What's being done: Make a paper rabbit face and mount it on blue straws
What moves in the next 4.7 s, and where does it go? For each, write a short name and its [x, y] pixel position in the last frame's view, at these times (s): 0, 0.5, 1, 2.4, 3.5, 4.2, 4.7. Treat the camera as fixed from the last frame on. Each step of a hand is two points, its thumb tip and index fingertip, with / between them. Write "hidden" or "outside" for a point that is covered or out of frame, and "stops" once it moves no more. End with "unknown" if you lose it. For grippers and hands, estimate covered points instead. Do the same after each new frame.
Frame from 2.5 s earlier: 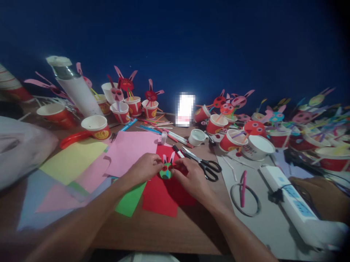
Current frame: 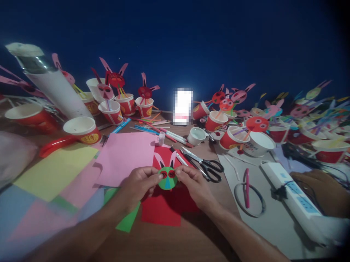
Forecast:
green paper rabbit face with pink ears: [167, 178] [168, 176] [168, 176] [166, 165] stops
large pink paper sheet: [126, 157] [126, 157] [126, 157] [126, 157] [129, 162] [124, 186] [125, 188]
left hand: [163, 174]/[159, 183] [162, 173]/[158, 184] [162, 173]/[157, 183] [118, 158]/[121, 160] [109, 147]/[110, 135] [109, 157]/[112, 147] [115, 157]/[120, 137]
right hand: [174, 171]/[175, 179] [174, 171]/[175, 179] [173, 172]/[175, 180] [173, 164]/[173, 158] [161, 183]/[157, 186] [162, 167]/[166, 174] [160, 172]/[162, 177]

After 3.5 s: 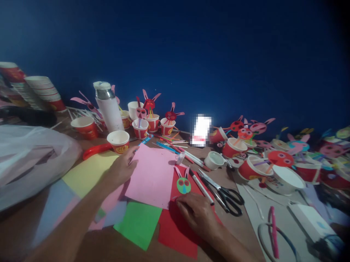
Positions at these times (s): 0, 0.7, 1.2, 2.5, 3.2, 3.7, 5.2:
large pink paper sheet: [153, 175] [152, 198] [151, 199] [173, 175] [170, 163] [161, 169] [165, 176]
left hand: [141, 159]/[141, 148] [145, 168]/[147, 160] [150, 170]/[152, 152] [163, 183]/[164, 179] [145, 171]/[157, 163] [172, 175]/[174, 172] [170, 206]/[172, 193]
right hand: [181, 203]/[176, 205] [185, 185]/[187, 193] [182, 191]/[183, 197] [188, 198]/[187, 196] [195, 178]/[191, 185] [195, 185]/[194, 184] [181, 193]/[178, 194]

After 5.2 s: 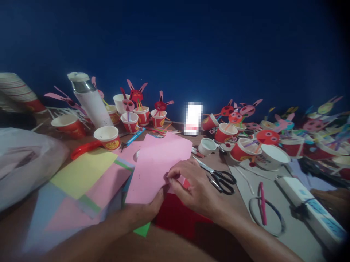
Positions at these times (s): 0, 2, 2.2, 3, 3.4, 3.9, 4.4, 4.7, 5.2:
large pink paper sheet: [157, 166] [138, 149] [142, 149] [146, 154] [147, 152] [148, 153] [149, 150] [151, 153] [158, 157]
left hand: [163, 194]/[165, 181] [138, 158]/[139, 153] [143, 164]/[143, 158] unknown
right hand: [173, 179]/[170, 180] [177, 159]/[173, 176] [174, 162]/[175, 177] [168, 173]/[171, 186] [166, 173]/[170, 189] [165, 173]/[169, 190] [166, 173]/[169, 189] [177, 163]/[175, 173] [178, 157]/[179, 169]

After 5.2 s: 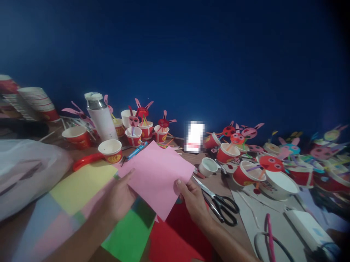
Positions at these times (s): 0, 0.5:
large pink paper sheet: [157, 177] [174, 177]
left hand: [138, 172]/[143, 165] [148, 185]/[152, 185]
right hand: [178, 180]/[178, 192] [196, 165]/[192, 169]

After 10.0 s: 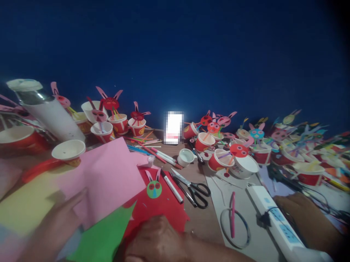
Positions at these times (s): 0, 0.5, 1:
right hand: outside/[135, 259] outside outside

